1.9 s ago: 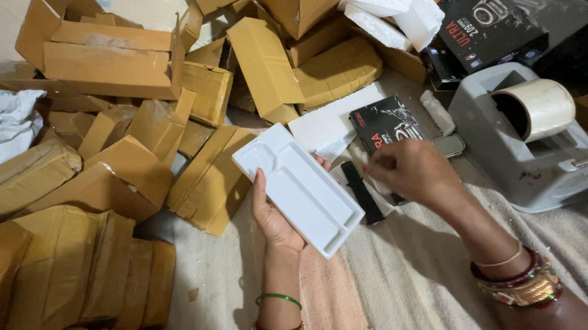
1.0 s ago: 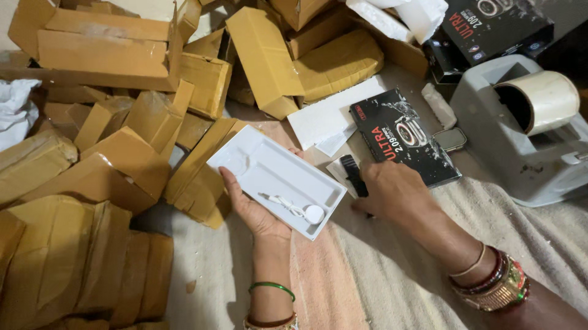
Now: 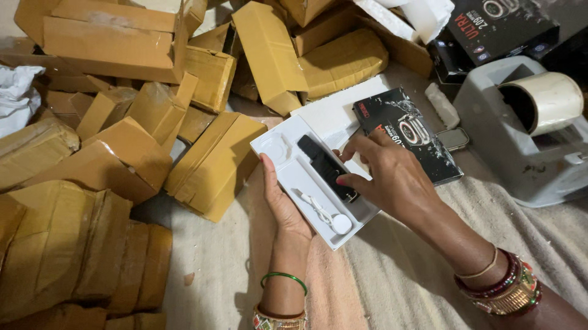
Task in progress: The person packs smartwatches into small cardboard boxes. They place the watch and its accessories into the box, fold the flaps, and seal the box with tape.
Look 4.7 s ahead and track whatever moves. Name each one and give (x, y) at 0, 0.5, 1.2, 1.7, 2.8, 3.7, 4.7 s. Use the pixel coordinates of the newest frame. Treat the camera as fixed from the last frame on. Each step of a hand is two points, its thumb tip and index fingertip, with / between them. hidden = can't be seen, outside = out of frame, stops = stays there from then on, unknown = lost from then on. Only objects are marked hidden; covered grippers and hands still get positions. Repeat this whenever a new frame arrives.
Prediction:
white plastic watch tray: (314, 181) (307, 181) (299, 181) (357, 204) (278, 184) (312, 186) (294, 197)
white charging cable: (324, 214) (315, 211) (308, 211) (353, 234) (296, 204) (343, 222) hidden
black ribbed watch strap: (328, 169) (319, 170) (312, 169) (374, 200) (293, 173) (320, 157) hidden
smartwatch body: (453, 138) (454, 134) (455, 128) (352, 146) (234, 159) (276, 155) hidden
small white paper leaflet: (373, 186) (373, 186) (373, 186) hidden (355, 184) (303, 175) hidden
black Ultra smartwatch box lid: (408, 138) (408, 138) (408, 138) (408, 138) (408, 138) (408, 138) (300, 185)
left hand: (257, 156)/(301, 133) (249, 156)/(295, 135) (244, 157)/(288, 136) (304, 156)/(350, 148) (216, 169)/(248, 139) (261, 169)/(291, 145) (253, 172)/(285, 142)
right hand: (344, 182)/(348, 160) (437, 135)/(416, 123) (452, 144)/(460, 133) (359, 144)/(358, 136) (364, 191)/(377, 182) (322, 193)/(330, 184) (327, 223)/(321, 152)

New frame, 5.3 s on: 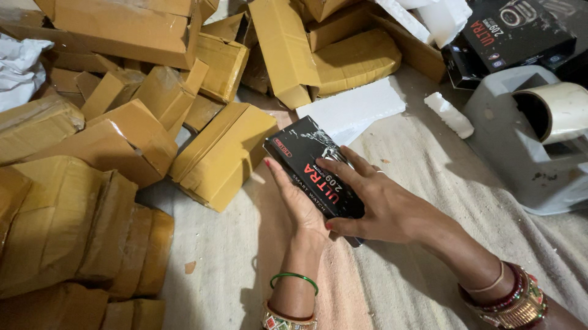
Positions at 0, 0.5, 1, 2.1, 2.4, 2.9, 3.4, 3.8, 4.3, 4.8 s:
black Ultra smartwatch box lid: (322, 176) (362, 185) (382, 180) (404, 175) (404, 176) (407, 169) (408, 167) (415, 169) (459, 124) (477, 102)
long yellow cardboard box: (284, 50) (284, 50) (284, 50) (275, 37) outside (141, 79) stops
creased brown cardboard box: hidden hidden hidden outside outside (293, 23) (296, 30) (363, 18) (340, 183) (350, 192)
left hand: (266, 163)/(304, 140) (317, 152)/(336, 153) (323, 152)/(326, 155) (278, 58)/(233, 21) outside (281, 83)/(267, 55) (283, 75)/(274, 72) (239, 53)/(227, 72) (301, 214)/(300, 221) (411, 204)/(390, 197)
right hand: (331, 230)/(321, 157) (360, 163)/(355, 152) (366, 155)/(367, 144) (384, 154)/(393, 144) (385, 157)/(397, 147) (386, 151)/(397, 150) (383, 153)/(395, 144) (391, 144)/(397, 141) (455, 98)/(482, 92) (494, 76)/(503, 71)

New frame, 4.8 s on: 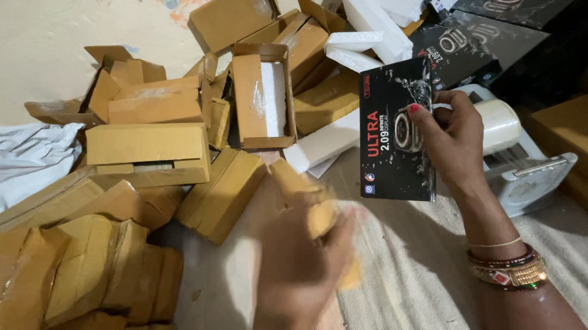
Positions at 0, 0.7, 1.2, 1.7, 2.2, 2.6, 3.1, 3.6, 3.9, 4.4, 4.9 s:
black Ultra smartwatch box lid: (398, 131) (437, 102) (425, 103) (371, 125) (387, 109) (386, 107) (393, 120) (379, 124) (358, 131) (325, 157) (328, 153)
creased brown cardboard box: (314, 215) (360, 207) (305, 223) (313, 227) (310, 221) (314, 220) (315, 217) (315, 215) (313, 212) (312, 209) (333, 198)
left hand: (348, 220)/(337, 216) (384, 226)/(355, 157) (343, 200)/(318, 182) (366, 220)/(329, 180) (360, 204)/(323, 157) (362, 204)/(323, 153) (367, 205)/(320, 140) (369, 207)/(318, 134) (363, 200)/(306, 131) (354, 201)/(302, 132) (342, 172)/(294, 148)
right hand: (416, 106)/(427, 99) (455, 82)/(478, 82) (457, 89)/(462, 88) (387, 127)/(407, 117) (399, 118)/(423, 108) (396, 116)/(420, 105) (406, 122)/(427, 101) (385, 139)/(401, 100) (367, 140)/(395, 91) (346, 170)/(334, 156) (366, 148)/(367, 114)

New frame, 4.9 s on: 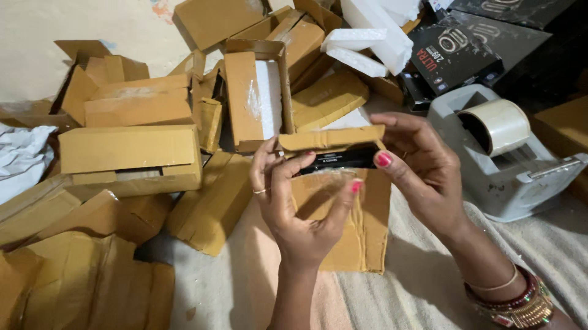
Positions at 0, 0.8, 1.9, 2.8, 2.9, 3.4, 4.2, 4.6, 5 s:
creased brown cardboard box: (338, 206) (339, 218) (342, 218) (338, 228) (340, 230) (340, 235) (331, 244) (335, 255) (364, 211)
left hand: (354, 182)/(302, 155) (303, 186)/(298, 174) (315, 181)/(312, 176) (330, 189)/(328, 178) (332, 191)/(328, 171) (332, 198)/(309, 165) (307, 197)/(301, 190) (308, 201)/(299, 198) (344, 234)/(319, 198)
right hand: (380, 155)/(380, 117) (388, 165)/(372, 165) (385, 164)/(371, 155) (353, 197)/(355, 181) (355, 197)/(350, 176) (349, 197)/(341, 171) (326, 207)/(331, 201) (323, 210)/(330, 206) (402, 152)/(403, 145)

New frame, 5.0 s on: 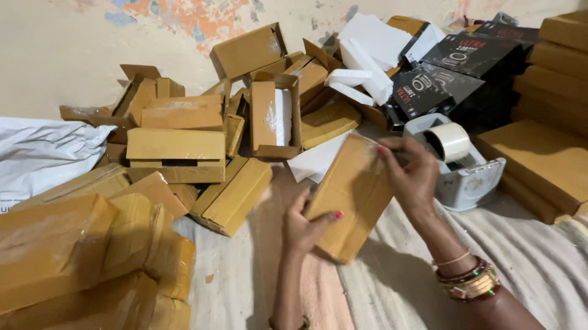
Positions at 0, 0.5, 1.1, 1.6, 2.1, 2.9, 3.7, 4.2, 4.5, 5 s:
creased brown cardboard box: (354, 195) (346, 233) (354, 234) (571, 119) hidden hidden hidden hidden hidden hidden
black Ultra smartwatch box lid: (418, 93) (418, 93) (418, 93) (418, 93) (418, 93) (416, 88) (330, 196) (318, 209) stops
left hand: (339, 212)/(321, 189) (313, 211)/(299, 196) (287, 223)/(283, 209) (293, 222)/(289, 212) (316, 223)/(309, 213) (310, 217)/(310, 215) (306, 208)/(309, 206) (311, 219)/(311, 205) stops
right hand: (379, 152)/(380, 147) (378, 214)/(386, 186) (390, 203)/(389, 187) outside (469, 195)/(457, 144) (396, 112)/(423, 72) (350, 200)/(338, 200) (342, 230)/(316, 198) stops

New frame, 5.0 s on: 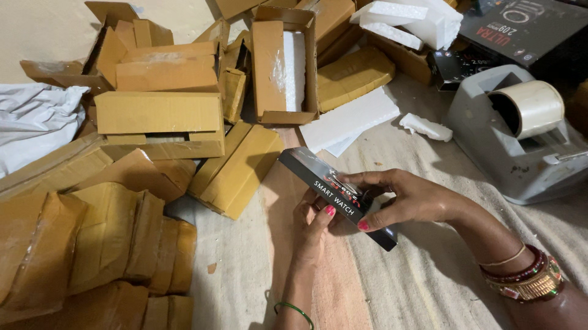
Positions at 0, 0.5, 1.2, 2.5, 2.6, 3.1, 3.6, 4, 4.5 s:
black Ultra smartwatch box lid: (339, 196) (350, 170) (412, 149) (408, 134) stops
white plastic watch tray: hidden (327, 206) (350, 195) (365, 198) (352, 192) (295, 184) (341, 190) (315, 183) (296, 183)
black ribbed watch strap: hidden (312, 209) (422, 211) (349, 188) (335, 191) (284, 188) (331, 190) (295, 183) (281, 185)
black watch strap with buckle: hidden (314, 210) (381, 189) hidden hidden (380, 178) (339, 172) (301, 188) (288, 191)
white charging cable: hidden (337, 191) (375, 190) (375, 190) (375, 190) (375, 190) (375, 190) (375, 190) (370, 182)
smartwatch body: hidden (362, 230) (388, 231) stops
left hand: (331, 209)/(329, 183) (284, 199)/(310, 182) (354, 169)/(329, 169) (311, 162)/(344, 150) (298, 162)/(329, 147) (246, 169)/(278, 140) (295, 165)/(321, 147) (265, 168)/(290, 147) (247, 171)/(270, 142)
right hand: (366, 228)/(338, 179) (373, 194)/(354, 169) (404, 154)/(415, 124) (351, 189)/(363, 171) (366, 169)/(371, 163) (380, 192)/(385, 184) (349, 183)/(350, 171) (377, 154)/(375, 151) (374, 196)/(381, 189)

